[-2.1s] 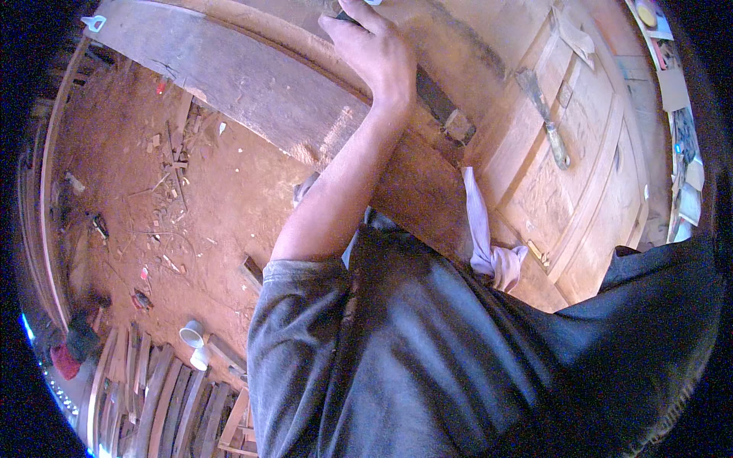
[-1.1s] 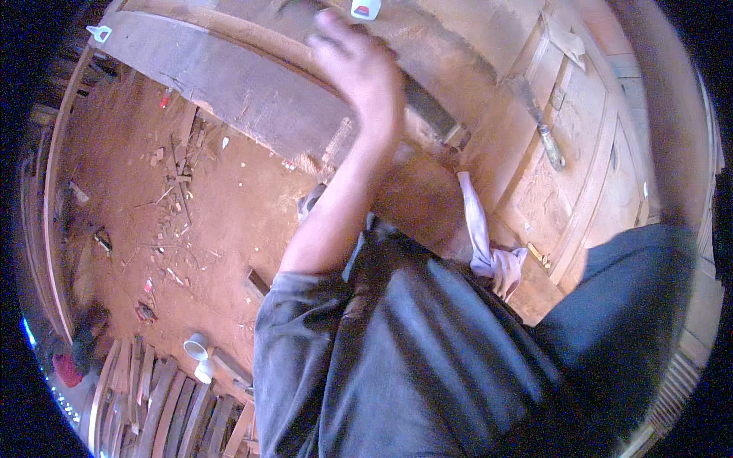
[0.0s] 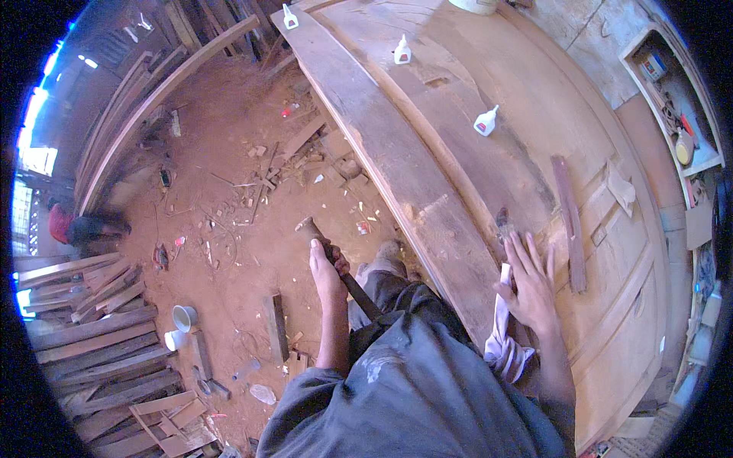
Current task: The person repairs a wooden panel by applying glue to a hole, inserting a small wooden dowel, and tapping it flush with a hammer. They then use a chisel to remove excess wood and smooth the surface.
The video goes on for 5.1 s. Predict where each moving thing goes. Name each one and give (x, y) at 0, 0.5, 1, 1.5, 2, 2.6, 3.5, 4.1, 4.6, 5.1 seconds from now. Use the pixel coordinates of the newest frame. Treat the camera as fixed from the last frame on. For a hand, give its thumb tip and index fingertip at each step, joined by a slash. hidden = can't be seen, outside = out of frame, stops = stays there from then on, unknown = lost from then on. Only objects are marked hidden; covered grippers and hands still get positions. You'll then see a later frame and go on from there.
wooden-handled chisel: (338, 267) (328, 253) (293, 176) (282, 147) (273, 145) (266, 127) (297, 120) (280, 95) (273, 90) (281, 77)
small white glue bottle: (402, 52) (402, 52) (402, 52) (402, 52) (457, 57) (443, 39) (443, 39) (443, 39) (457, 55) (523, 74)
left hand: (312, 241)/(327, 245) (301, 225)/(315, 228) (271, 147)/(284, 152) (264, 118)/(274, 124) (255, 125)/(265, 129) (250, 105)/(264, 108) (335, 92)/(344, 99) (279, 66)/(291, 70) (265, 69)/(278, 70) (271, 60)/(285, 61)
right hand: (491, 284)/(512, 237) (489, 269)/(509, 228) (467, 198)/(481, 174) (399, 60)/(422, 43) (448, 63)/(463, 61) (404, 113)/(430, 99) (561, 215)/(588, 210) (528, 274)/(547, 282) (446, 57)/(472, 66) (517, 80)/(529, 85)

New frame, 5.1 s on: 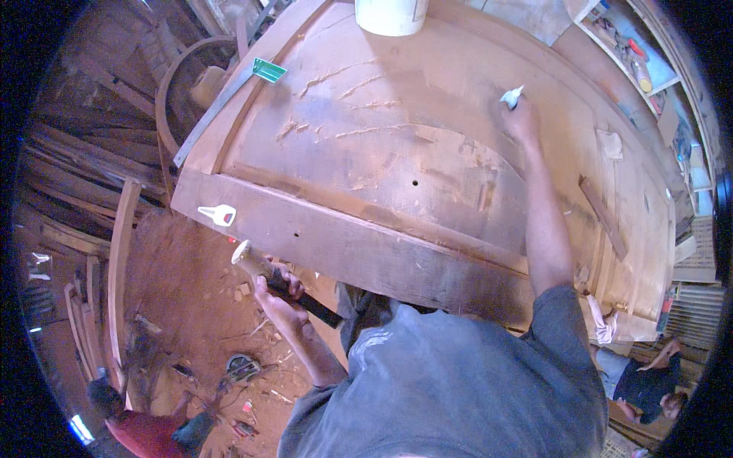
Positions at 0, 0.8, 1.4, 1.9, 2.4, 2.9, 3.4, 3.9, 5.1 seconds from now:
wooden-handled chisel: (286, 286) (289, 266) (281, 269) (273, 272) (265, 276) (275, 279) stops
left hand: (255, 277)/(264, 260) (261, 264)/(274, 249) (338, 192)/(349, 186) (340, 187)/(352, 182) (256, 259)/(270, 241) (259, 288)/(270, 263) (264, 287)/(275, 262) (267, 281)/(277, 258) (255, 281)/(266, 256)
right hand: (502, 101)/(511, 98) (351, 133)/(360, 110) (365, 139)/(385, 102) (391, 120)/(417, 82) (401, 147)/(411, 93) (423, 166)/(424, 109) (436, 191)/(440, 125) (424, 150)/(426, 97) (368, 205)/(389, 149)

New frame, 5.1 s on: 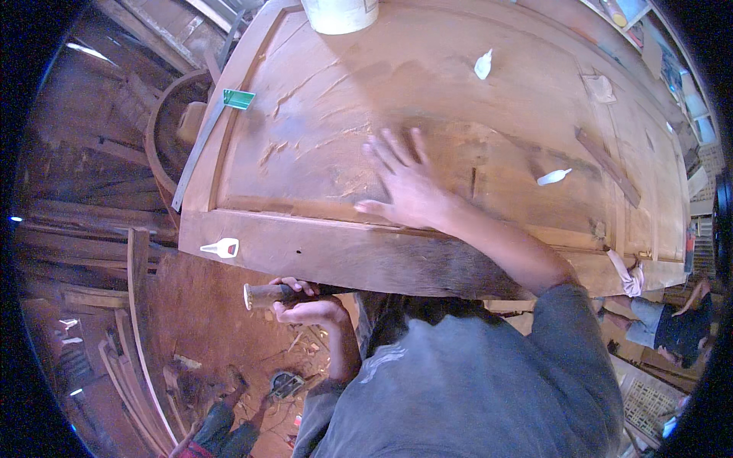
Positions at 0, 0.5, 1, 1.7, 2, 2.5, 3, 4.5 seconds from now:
wooden-handled chisel: (286, 294) (287, 298) (285, 296) (286, 297) (284, 297) (279, 294) (275, 295) (383, 260)
left hand: (270, 304)/(276, 278) (270, 309)/(275, 282) (269, 307)/(275, 281) (271, 309)/(278, 282) (269, 308)/(275, 281) (252, 306)/(267, 281) (245, 300)/(265, 281) (396, 269)/(376, 263)
right hand: (360, 208)/(370, 147) (418, 243)/(441, 178) (403, 253)/(420, 192) (398, 220)/(414, 161) unknown

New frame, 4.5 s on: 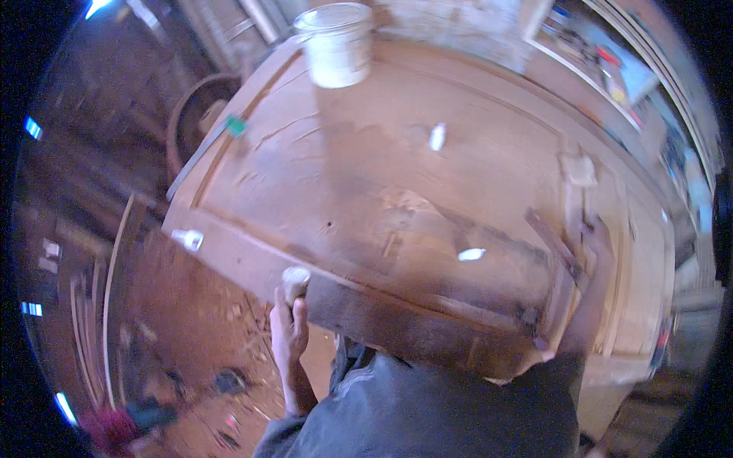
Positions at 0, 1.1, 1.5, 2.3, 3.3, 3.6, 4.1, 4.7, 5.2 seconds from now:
wooden-handled chisel: (294, 289) (260, 280) (273, 285) (269, 287) (267, 284) (267, 280) stops
left hand: (299, 298)/(291, 289) (276, 285)/(261, 259) (298, 285)/(278, 266) (296, 283)/(276, 266) (295, 281)/(274, 264) (292, 275)/(270, 260) stops
right hand: (582, 224)/(586, 218) (413, 73)/(414, 70) (427, 77)/(429, 75) (416, 82)/(411, 79) (416, 118)/(416, 113) (360, 165)/(358, 162) (352, 194)/(336, 184) (362, 213)/(350, 200) (362, 221)/(350, 204)

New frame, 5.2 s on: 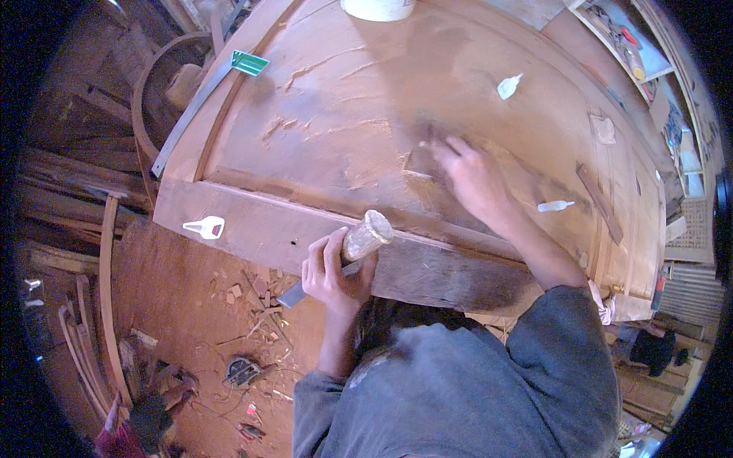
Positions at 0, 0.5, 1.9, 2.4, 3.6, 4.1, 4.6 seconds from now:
wooden-handled chisel: (338, 258) (336, 257) (350, 237) (349, 234) (350, 234) (334, 255) (336, 255)
left hand: (372, 243)/(343, 228) (373, 245)/(345, 228) (400, 226)/(364, 205) (403, 226)/(366, 202) (403, 223)/(365, 203) (373, 240)/(343, 224) (368, 239)/(341, 226)
right hand: (446, 172)/(430, 153) (399, 102)/(385, 93) (444, 183)/(445, 168) (433, 187)/(435, 174) (436, 158)/(433, 142) (430, 135)/(417, 125) (462, 168)/(450, 159)

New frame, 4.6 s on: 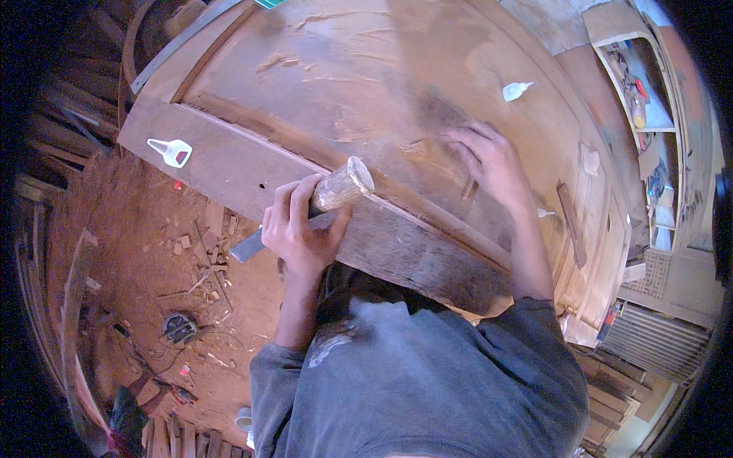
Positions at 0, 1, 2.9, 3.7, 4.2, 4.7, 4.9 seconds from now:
right hand: (455, 150)/(446, 138) (422, 156)/(421, 144) (421, 162)/(420, 149) (423, 150)/(422, 137) (415, 166)/(414, 146) (413, 165)/(411, 145) (418, 174)/(414, 155)

